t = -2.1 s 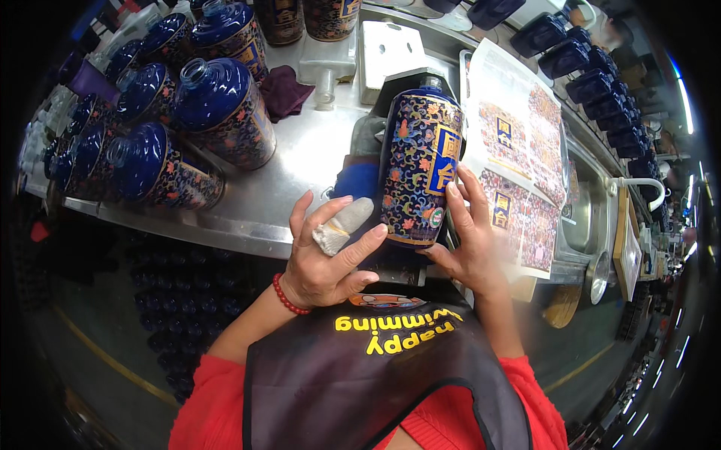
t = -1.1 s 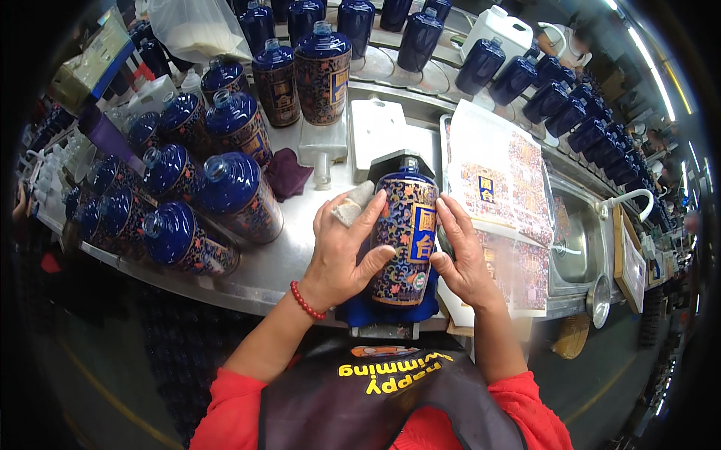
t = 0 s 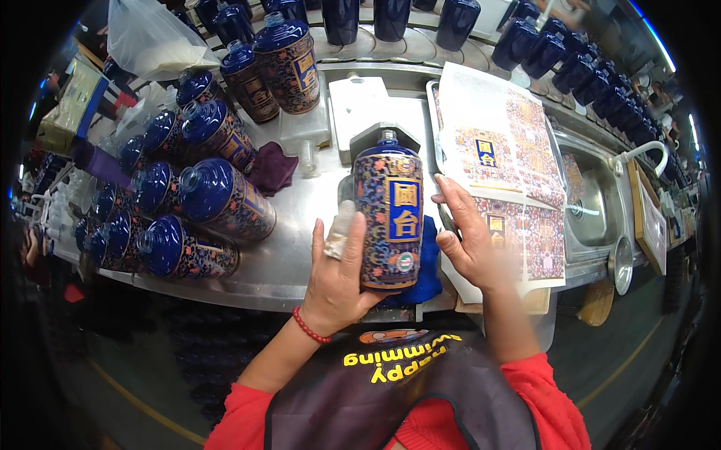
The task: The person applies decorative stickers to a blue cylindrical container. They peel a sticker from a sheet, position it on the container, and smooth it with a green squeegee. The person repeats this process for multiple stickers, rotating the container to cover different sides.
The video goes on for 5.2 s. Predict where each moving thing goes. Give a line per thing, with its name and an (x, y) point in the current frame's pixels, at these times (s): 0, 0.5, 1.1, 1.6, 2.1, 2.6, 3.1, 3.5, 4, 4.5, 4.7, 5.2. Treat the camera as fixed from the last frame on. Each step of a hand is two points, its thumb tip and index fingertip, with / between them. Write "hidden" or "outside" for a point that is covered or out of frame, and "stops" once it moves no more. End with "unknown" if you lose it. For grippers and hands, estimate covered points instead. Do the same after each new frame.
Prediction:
green squeegee: hidden (447, 250) (443, 270) (443, 241) (443, 210) (441, 177) (438, 196) (435, 210) (431, 229) hidden hidden hidden
left hand: (394, 291)/(362, 217) (394, 293)/(360, 216) (387, 288)/(387, 243) (397, 283)/(376, 218) (392, 291)/(353, 220) (391, 299)/(358, 223) (396, 289)/(359, 217) (388, 287)/(389, 240) (378, 278)/(365, 212) (385, 252)/(361, 188) (385, 296)/(347, 205) (380, 284)/(356, 210)
right hand: (434, 236)/(439, 182) (416, 294)/(421, 241) (415, 310)/(411, 270) (413, 267)/(419, 212) (408, 218)/(417, 165) (402, 213)/(407, 162) (423, 231)/(435, 179) (408, 290)/(416, 227) (402, 292)/(407, 237) (396, 263)/(402, 206) (404, 257)/(411, 199) (420, 235)/(431, 179)

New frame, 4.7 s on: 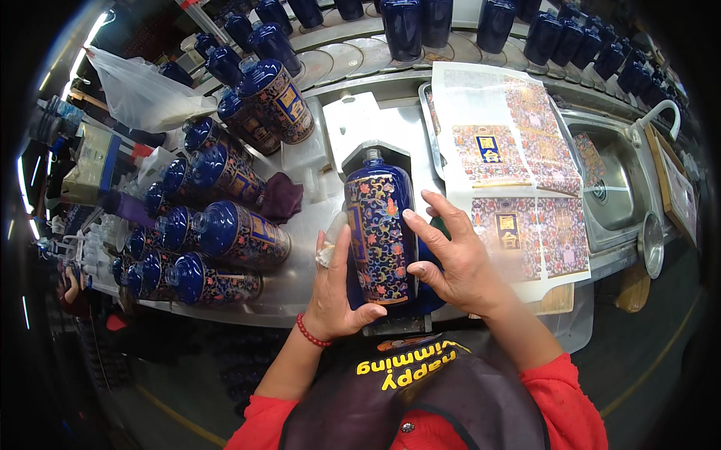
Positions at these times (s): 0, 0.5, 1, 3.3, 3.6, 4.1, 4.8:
green squeegee: hidden hidden (427, 169) (436, 179) (434, 186) (428, 189) (427, 188)
left hand: (387, 310)/(344, 227) (377, 300)/(351, 231) (373, 239)/(363, 199) (365, 183)/(381, 171) (367, 184)/(383, 173) (363, 184)/(375, 175) (353, 212)/(381, 193)
right hand: (403, 270)/(404, 213) (418, 247)/(417, 191) (422, 177)/(411, 155) (427, 172)/(418, 153) (423, 180)/(415, 164) stops

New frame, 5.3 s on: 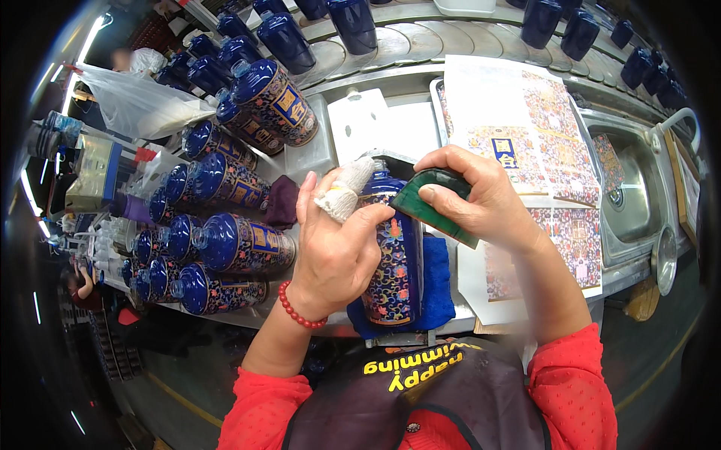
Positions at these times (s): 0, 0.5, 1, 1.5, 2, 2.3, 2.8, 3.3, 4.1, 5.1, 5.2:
green squeegee: (434, 205) (435, 205) (435, 205) (436, 206) (431, 199) (432, 202) (435, 201) (433, 203) (439, 202) (431, 219) (431, 219)
left hand: (359, 225)/(386, 209) (361, 227)/(388, 209) (361, 229)/(387, 213) (360, 228)/(388, 213) (355, 226)/(376, 206) (354, 226)/(375, 206) (355, 225)/(374, 209) (363, 227)/(387, 208) (362, 222)/(370, 209) (376, 213)/(368, 182) (376, 213)/(368, 183)
right hand: (427, 193)/(420, 173) (427, 194)/(420, 174) (428, 195)/(421, 173) (430, 197)/(423, 175) (427, 203)/(420, 177) (426, 205)/(421, 179) (429, 202)/(424, 178) (423, 194)/(422, 171) (435, 198)/(430, 173) (426, 211)/(425, 188) (426, 212)/(425, 190)

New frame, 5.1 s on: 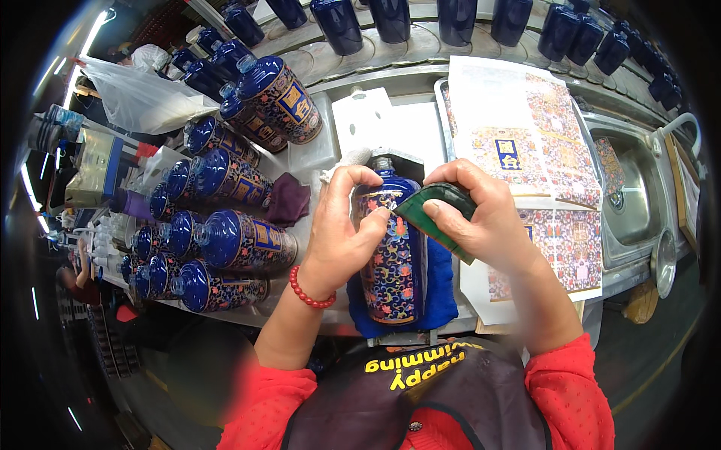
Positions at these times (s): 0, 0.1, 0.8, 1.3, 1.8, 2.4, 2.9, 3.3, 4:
green squeegee: (436, 218) (435, 219) (440, 216) (407, 240) (419, 228) (434, 220) (447, 215) (457, 210) (448, 227)
left hand: (380, 211)/(373, 180) (381, 212)/(374, 181) (384, 213)/(378, 178) (368, 198)/(373, 178) (366, 202)/(373, 184) (388, 225)/(385, 180) (387, 229)/(375, 178) (377, 228)/(376, 192) (379, 233)/(385, 212)
right hand: (431, 210)/(431, 188) (431, 212)/(430, 189) (440, 224)/(441, 195) (415, 274)/(400, 248) (424, 262)/(414, 231) (431, 242)/(405, 206) (429, 234)/(409, 200) (454, 219)/(445, 183) (445, 217)/(440, 192)

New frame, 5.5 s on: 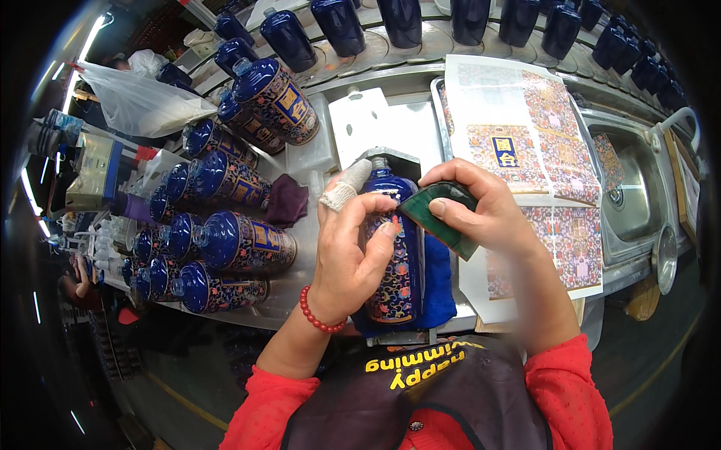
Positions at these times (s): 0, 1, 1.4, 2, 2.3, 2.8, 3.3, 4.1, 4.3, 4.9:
green squeegee: (439, 216) hidden hidden (442, 245) hidden hidden hidden hidden hidden (440, 263)
left hand: (387, 231)/(387, 209) (399, 248)/(386, 194) (402, 251)/(385, 192) (416, 333)/(395, 241) (416, 353)/(413, 295) (390, 299)/(338, 253) (409, 305)/(361, 247) (386, 253)/(365, 190) (386, 256)/(368, 190) (387, 312)/(368, 216)
right hand: (433, 210)/(423, 184) (454, 225)/(435, 190) (439, 254)/(407, 223) (448, 271)/(422, 240) (443, 273)/(423, 241) (434, 301)/(426, 263) (433, 300)/(431, 260) (419, 247)/(415, 189) (416, 247)/(411, 190) (420, 306)/(415, 216)

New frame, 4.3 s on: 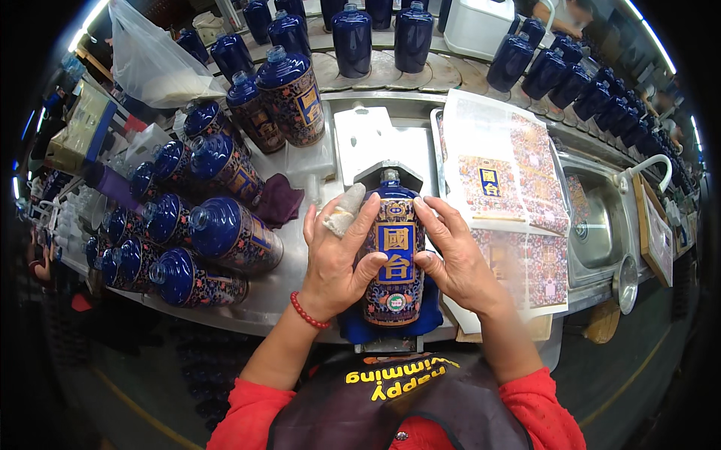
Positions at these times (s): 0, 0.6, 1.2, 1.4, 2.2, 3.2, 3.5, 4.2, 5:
green squeegee: hidden (434, 273) hidden hidden (413, 226) (402, 312) (424, 244) (390, 204) (419, 303)
left hand: (391, 261)/(376, 199) (383, 317)/(376, 222) (383, 314)/(365, 217) (388, 300)/(364, 205) (385, 298)/(350, 201) (396, 319)/(352, 249) (409, 332)/(374, 251) (407, 327)/(354, 254) (414, 307)/(361, 240)
right hand: (412, 257)/(416, 203) (411, 313)/(415, 228) (412, 309)/(418, 223) (409, 285)/(417, 208) (432, 252)/(434, 239) (413, 291)/(411, 286) (421, 251)/(426, 230) (396, 238)/(397, 224) (429, 300)/(422, 298)

